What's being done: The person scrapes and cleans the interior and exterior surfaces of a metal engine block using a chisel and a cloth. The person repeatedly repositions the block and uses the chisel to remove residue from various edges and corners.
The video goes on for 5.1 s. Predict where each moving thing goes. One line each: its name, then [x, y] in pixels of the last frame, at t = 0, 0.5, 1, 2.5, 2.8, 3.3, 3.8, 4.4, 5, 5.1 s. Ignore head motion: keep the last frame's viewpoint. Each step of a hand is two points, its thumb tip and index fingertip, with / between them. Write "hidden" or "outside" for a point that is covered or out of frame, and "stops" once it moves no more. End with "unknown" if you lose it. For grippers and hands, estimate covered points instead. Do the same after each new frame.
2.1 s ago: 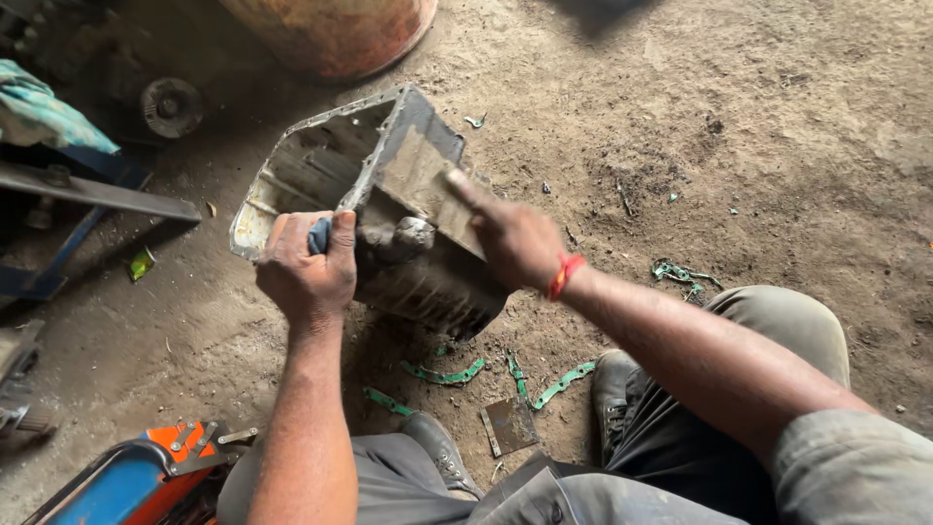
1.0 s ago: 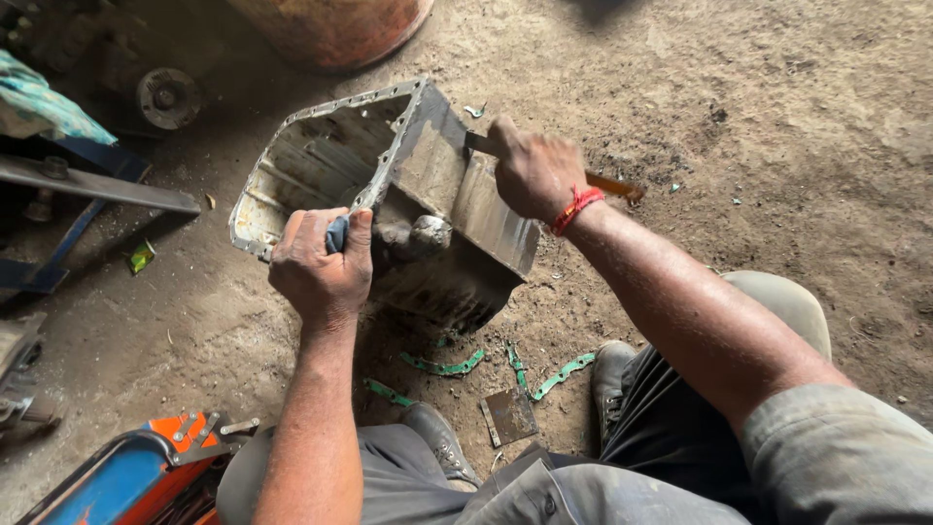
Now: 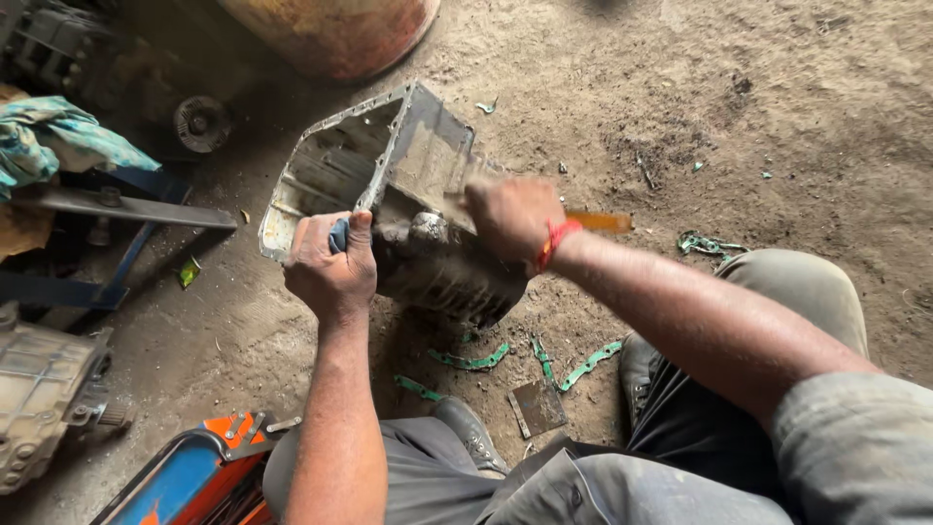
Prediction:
orange hacksaw blade scraper: [571, 219] [574, 207] [581, 174] [524, 258] [473, 140] [456, 188] [433, 206] [685, 209] [502, 175] [497, 187]
right hand: [459, 190]/[489, 201] [465, 170]/[486, 181] [469, 155]/[490, 167] [460, 206]/[474, 209] [478, 165]/[463, 135] [454, 202]/[426, 159] [453, 231]/[436, 189] [562, 175]/[581, 177] [502, 197]/[488, 152] [503, 205]/[479, 157]

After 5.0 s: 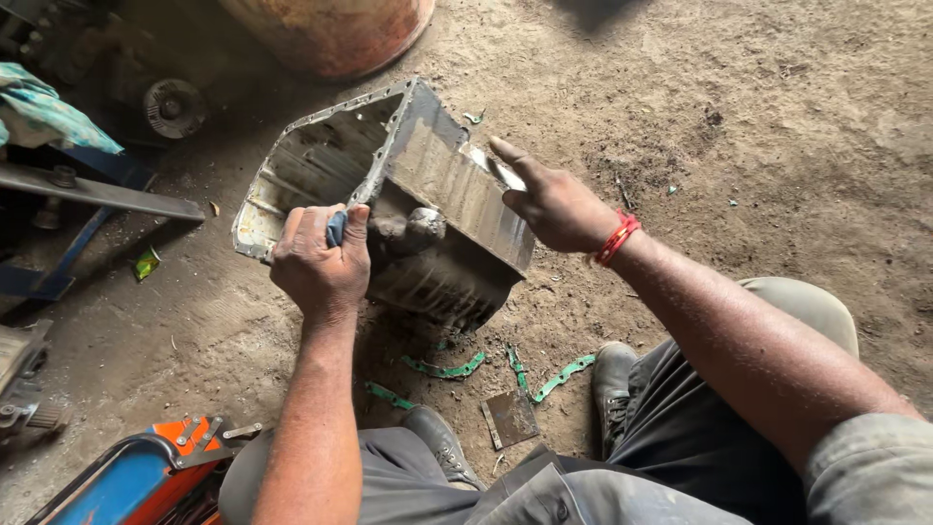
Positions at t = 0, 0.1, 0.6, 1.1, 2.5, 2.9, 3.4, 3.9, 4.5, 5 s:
grimy metal engine oil pan: [394, 207] [395, 208] [389, 205] [389, 223] [400, 220] [404, 219] [399, 218] [404, 228] [400, 233] [401, 237]
orange hacksaw blade scraper: [503, 175] [497, 187] [467, 197] [541, 222] [562, 96] [552, 88] [507, 141] [540, 127] [553, 120] [525, 155]
small blue cloth: [335, 227] [334, 228] [334, 229] [333, 239] [352, 239] [351, 240] [350, 240] [342, 242] [338, 244] [320, 245]
left hand: [364, 201]/[343, 215] [363, 201]/[342, 215] [364, 201]/[340, 216] [360, 211]/[342, 229] [384, 215]/[360, 224] [379, 215]/[361, 226] [381, 214]/[362, 222] [375, 217]/[357, 228] [369, 217]/[348, 229] [334, 217]/[338, 230]
right hand: [501, 197]/[489, 151] [501, 205]/[480, 156] [466, 208]/[450, 165] [513, 177]/[489, 167] [500, 124]/[495, 121] [483, 123]/[480, 119] [460, 161]/[462, 162] [493, 137]/[492, 142] [493, 135]/[490, 139] [480, 175]/[465, 167]

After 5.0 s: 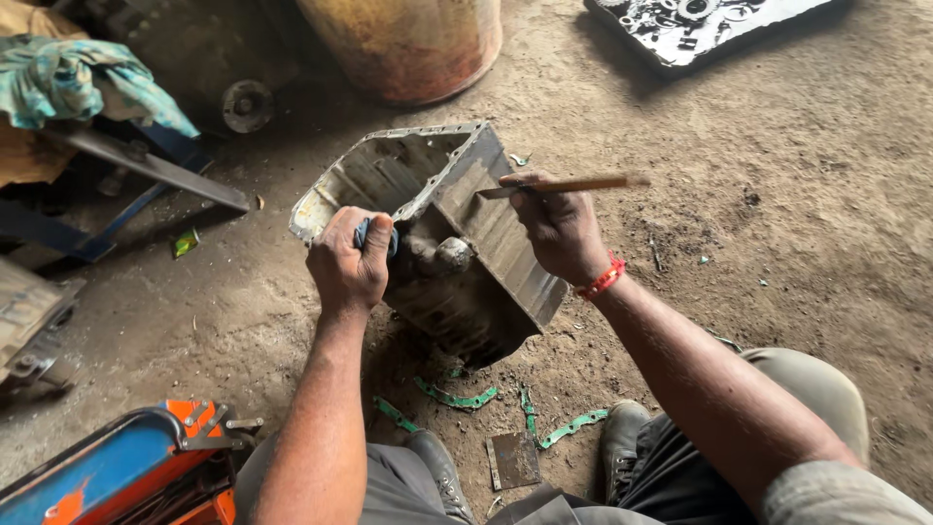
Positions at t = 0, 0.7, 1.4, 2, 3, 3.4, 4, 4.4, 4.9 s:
grimy metal engine oil pan: [437, 241] [427, 244] [420, 239] [415, 237] [414, 236] [415, 237] [436, 232] [440, 215] [432, 221]
orange hacksaw blade scraper: [561, 185] [527, 235] [519, 247] [511, 269] [496, 316] [518, 267] [553, 185] [546, 239] [510, 327]
small blue cloth: [364, 235] [377, 243] [379, 242] [381, 240] [382, 242] [382, 238] [365, 228] [354, 212] [357, 210]
left hand: [384, 211]/[381, 226] [393, 225]/[389, 226] [423, 235]/[388, 225] [432, 235]/[388, 230] [426, 233]/[389, 227] [421, 226]/[388, 227] [408, 217]/[378, 220] [399, 201]/[365, 207] [387, 186]/[371, 204]
right hand: [517, 197]/[505, 187] [466, 234]/[467, 230] [460, 232]/[457, 230] [453, 252]/[451, 240] [449, 280]/[438, 262] [454, 243]/[446, 235] [529, 216]/[520, 215] [548, 243]/[540, 251] [524, 341]/[512, 339]

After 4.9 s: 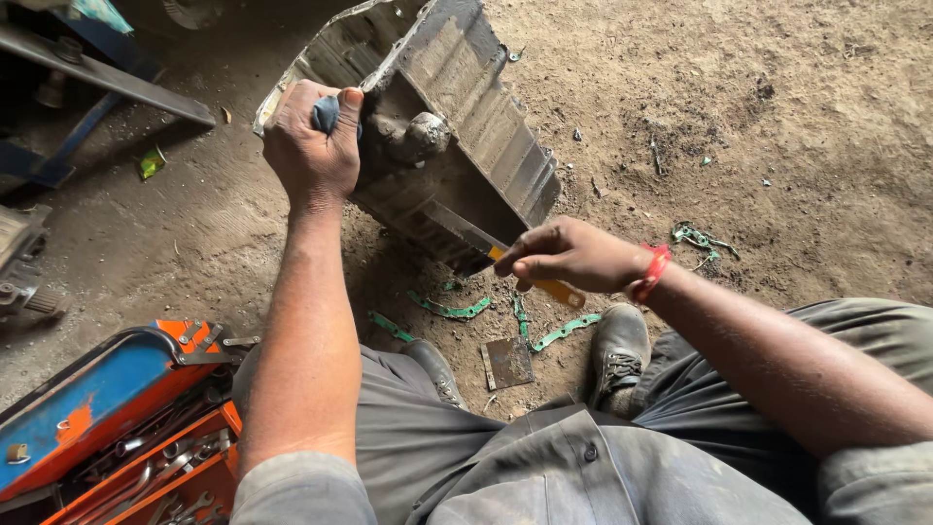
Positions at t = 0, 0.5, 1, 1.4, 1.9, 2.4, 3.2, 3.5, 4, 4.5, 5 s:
grimy metal engine oil pan: [415, 131] [416, 135] [383, 143] [369, 138] [389, 137] [383, 136] [382, 146] [400, 137] [405, 111] [403, 106] [411, 111]
orange hacksaw blade scraper: [503, 254] [462, 234] [460, 163] [437, 150] [443, 142] [430, 148] [443, 165] [496, 141] [516, 198] [502, 192] [501, 244]
small blue cloth: [327, 115] [330, 116] [334, 137] [335, 140] [325, 136] [330, 137] [335, 144] [329, 137] [344, 131] stops
left hand: [360, 85]/[344, 110] [364, 86]/[345, 107] [362, 103]/[346, 126] [361, 107]/[344, 129] [343, 98]/[332, 126] [345, 104]/[328, 128] [353, 110]/[336, 136] [351, 102]/[337, 129] [370, 95]/[357, 120] stops
right hand: [518, 268]/[506, 267] [520, 261]/[474, 221] [501, 202]/[477, 168] [478, 183]/[446, 147] [464, 165]/[451, 151] [458, 169]/[446, 155] [458, 191]/[447, 172] [518, 169]/[500, 135] [477, 146]/[471, 92] [482, 130]/[477, 107] [478, 138]/[469, 118]

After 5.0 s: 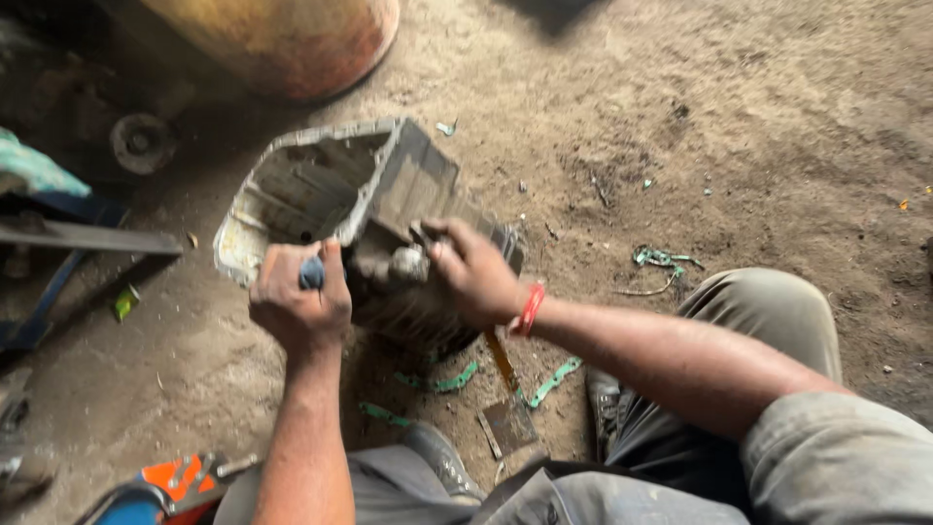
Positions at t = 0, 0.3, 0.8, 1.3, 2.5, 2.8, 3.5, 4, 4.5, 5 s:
grimy metal engine oil pan: [372, 236] [371, 236] [357, 234] [364, 233] [365, 232] [360, 239] [361, 244] [336, 249] [328, 255] [338, 260]
orange hacksaw blade scraper: [487, 332] [486, 345] [487, 321] [483, 269] [507, 319] [510, 336] hidden hidden hidden hidden
small blue cloth: [311, 273] [307, 277] [320, 277] [310, 268] [289, 271] [292, 274] [321, 277] stops
left hand: [329, 235]/[319, 255] [330, 234]/[319, 254] [340, 241]/[323, 256] [332, 234]/[319, 256] [316, 234]/[303, 258] [320, 240]/[306, 262] [346, 242]/[324, 261] [351, 241]/[319, 266] [353, 239]/[320, 265] [347, 249]/[317, 273]
right hand: [440, 239]/[428, 221] [439, 240]/[430, 217] [433, 224]/[427, 195] [441, 213]/[439, 194] [465, 239]/[464, 218] [465, 260]/[463, 241] [496, 199]/[476, 187] [468, 244]/[462, 238] [464, 219]/[452, 216] [478, 230]/[455, 219]

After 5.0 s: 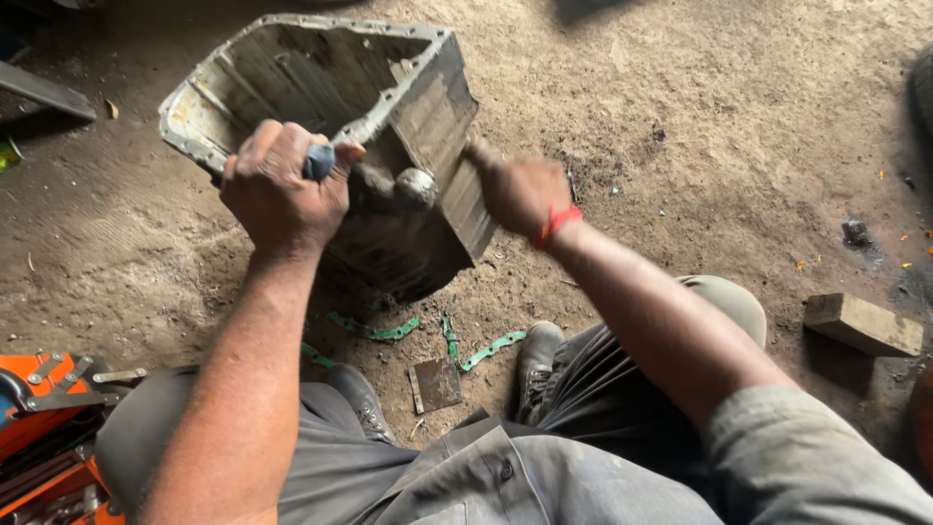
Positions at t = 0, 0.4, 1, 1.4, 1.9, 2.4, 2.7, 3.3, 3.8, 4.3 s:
grimy metal engine oil pan: [347, 149] [357, 148] [350, 142] [355, 134] [365, 137] [366, 126] [372, 137] [386, 131] [377, 119] [373, 132]
orange hacksaw blade scraper: hidden hidden [438, 202] [434, 188] [439, 166] [443, 140] [434, 157] [471, 117] [438, 155] hidden
small blue cloth: [319, 160] [299, 153] [293, 153] [287, 145] [281, 143] [273, 132] [275, 140] [263, 132] [257, 127] [267, 132]
left hand: [364, 139]/[316, 157] [345, 135]/[306, 147] [343, 130]/[298, 138] [341, 120]/[294, 134] [334, 125]/[291, 143] [330, 117]/[287, 134] [332, 125]/[287, 142] [325, 122]/[277, 134] [325, 107]/[276, 122] [319, 109]/[276, 131]
right hand: [489, 170]/[466, 152] [494, 168]/[473, 138] [467, 181]/[457, 153] [466, 184]/[453, 159] [505, 150]/[496, 146] [470, 146]/[453, 126] [464, 163]/[455, 147] [478, 133]/[466, 125] [461, 147]/[457, 144] [535, 103]/[518, 103]

